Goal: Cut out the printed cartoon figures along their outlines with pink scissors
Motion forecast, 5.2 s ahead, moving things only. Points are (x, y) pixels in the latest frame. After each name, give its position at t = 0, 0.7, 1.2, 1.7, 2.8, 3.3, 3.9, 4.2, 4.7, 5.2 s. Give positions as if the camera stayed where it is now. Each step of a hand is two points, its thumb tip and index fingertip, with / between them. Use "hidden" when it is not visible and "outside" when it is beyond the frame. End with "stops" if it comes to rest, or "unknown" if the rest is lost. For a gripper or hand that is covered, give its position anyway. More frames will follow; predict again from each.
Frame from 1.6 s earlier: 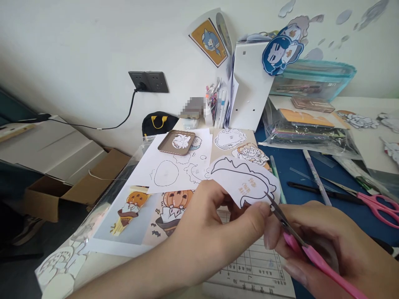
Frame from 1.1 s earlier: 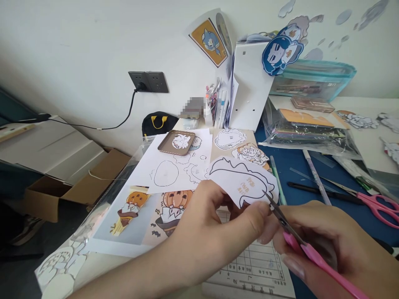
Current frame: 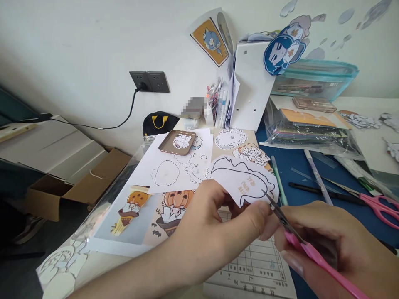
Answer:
white paper cutout with wavy black outline: (246, 181) (245, 180) (241, 180) (230, 179) (248, 201) (227, 186) (144, 152) (132, 156) (157, 174) (223, 160)
pink-handled scissors: (301, 243) (300, 241) (294, 236) (303, 201) (315, 210) (314, 208) (214, 192) (210, 193) (234, 201) (289, 205)
left hand: (272, 202)/(262, 234) (269, 204)/(257, 230) (260, 197)/(250, 222) (253, 177)/(255, 194) (267, 208)/(263, 243) (251, 189)/(250, 227) (164, 138)/(181, 172) (155, 140)/(168, 189) (189, 162)/(188, 200) (234, 164)/(230, 164)
right hand: (270, 240)/(283, 258) (269, 240)/(292, 261) (267, 237)/(279, 256) (276, 197)/(278, 206) (279, 194)/(278, 208) (280, 193)/(283, 213) (196, 189)/(197, 190) (188, 191)/(192, 194) (199, 189)/(208, 205) (261, 208)/(258, 207)

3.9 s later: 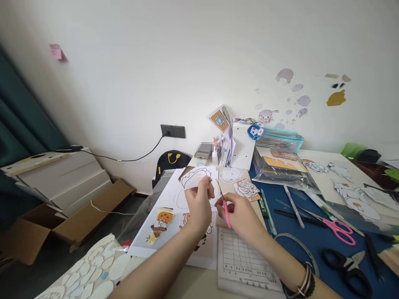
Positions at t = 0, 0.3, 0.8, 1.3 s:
white paper cutout with wavy black outline: (196, 177) (194, 178) (205, 187) (231, 185)
pink-handled scissors: (225, 208) (223, 207) (238, 205) (265, 208)
left hand: (206, 171)/(212, 188) (205, 172)/(208, 195) (219, 181)/(217, 201) (237, 187)/(235, 187)
right hand: (214, 204)/(214, 206) (210, 205)/(211, 209) (220, 198)/(224, 208) (252, 209)/(252, 213)

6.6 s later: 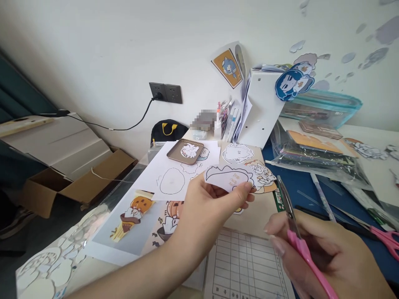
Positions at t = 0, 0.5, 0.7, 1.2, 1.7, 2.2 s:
white paper cutout with wavy black outline: (229, 178) (260, 199) (270, 212) (265, 220) (266, 224) (268, 231)
pink-handled scissors: (298, 241) (311, 227) (320, 222) (318, 244) (353, 237) (347, 240)
left hand: (255, 181)/(253, 187) (277, 207)/(282, 211) (285, 221)/(282, 220) (279, 209)/(276, 215) (281, 211)/(273, 214) (283, 218)/(275, 222)
right hand: (264, 238)/(267, 245) (279, 216)/(278, 218) (284, 211)/(286, 226) (280, 255)/(288, 259) (304, 241)/(294, 218) (291, 242)/(286, 221)

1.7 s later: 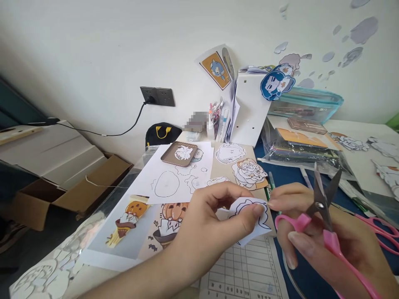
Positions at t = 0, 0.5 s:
right hand: (286, 232)/(275, 211) (275, 234)/(269, 214)

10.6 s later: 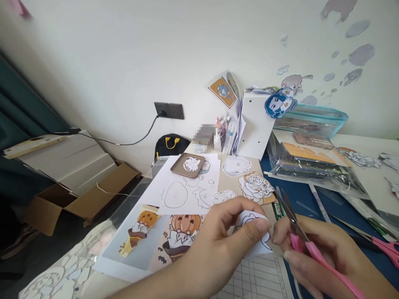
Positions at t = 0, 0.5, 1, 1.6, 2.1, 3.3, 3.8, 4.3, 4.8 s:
white paper cutout with wavy black outline: (256, 232) (252, 230) (252, 221) (249, 220) (266, 243) (270, 256) (274, 264) stops
pink-handled scissors: (305, 242) (294, 234) (305, 247) (292, 260) (296, 262) hidden (306, 279) (311, 290) (310, 288)
left hand: (271, 220)/(268, 230) (269, 242)/(271, 243) (272, 222)/(270, 232) (270, 220)/(269, 235) (272, 220)/(271, 235) (271, 221)/(265, 232) (270, 224)/(267, 240) stops
right hand: (280, 242)/(279, 249) (266, 229)/(279, 245) (277, 251)/(284, 255) (265, 272)/(277, 272) (266, 262)/(276, 269) unknown

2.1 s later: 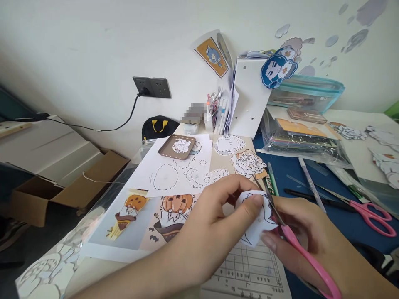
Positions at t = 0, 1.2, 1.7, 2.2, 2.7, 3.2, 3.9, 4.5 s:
white paper cutout with wavy black outline: (257, 216) (261, 229) (266, 236) (269, 237) (268, 237) (265, 236) (260, 240) (249, 213)
pink-handled scissors: (285, 230) hidden (295, 245) (299, 254) (298, 252) (296, 242) (297, 236) (289, 223)
left hand: (264, 194)/(263, 208) (264, 194)/(256, 205) (262, 197)/(259, 213) (263, 198)/(258, 213) (263, 197)/(258, 212) (265, 196)/(259, 213) (267, 200)/(258, 215) (269, 193)/(262, 205)

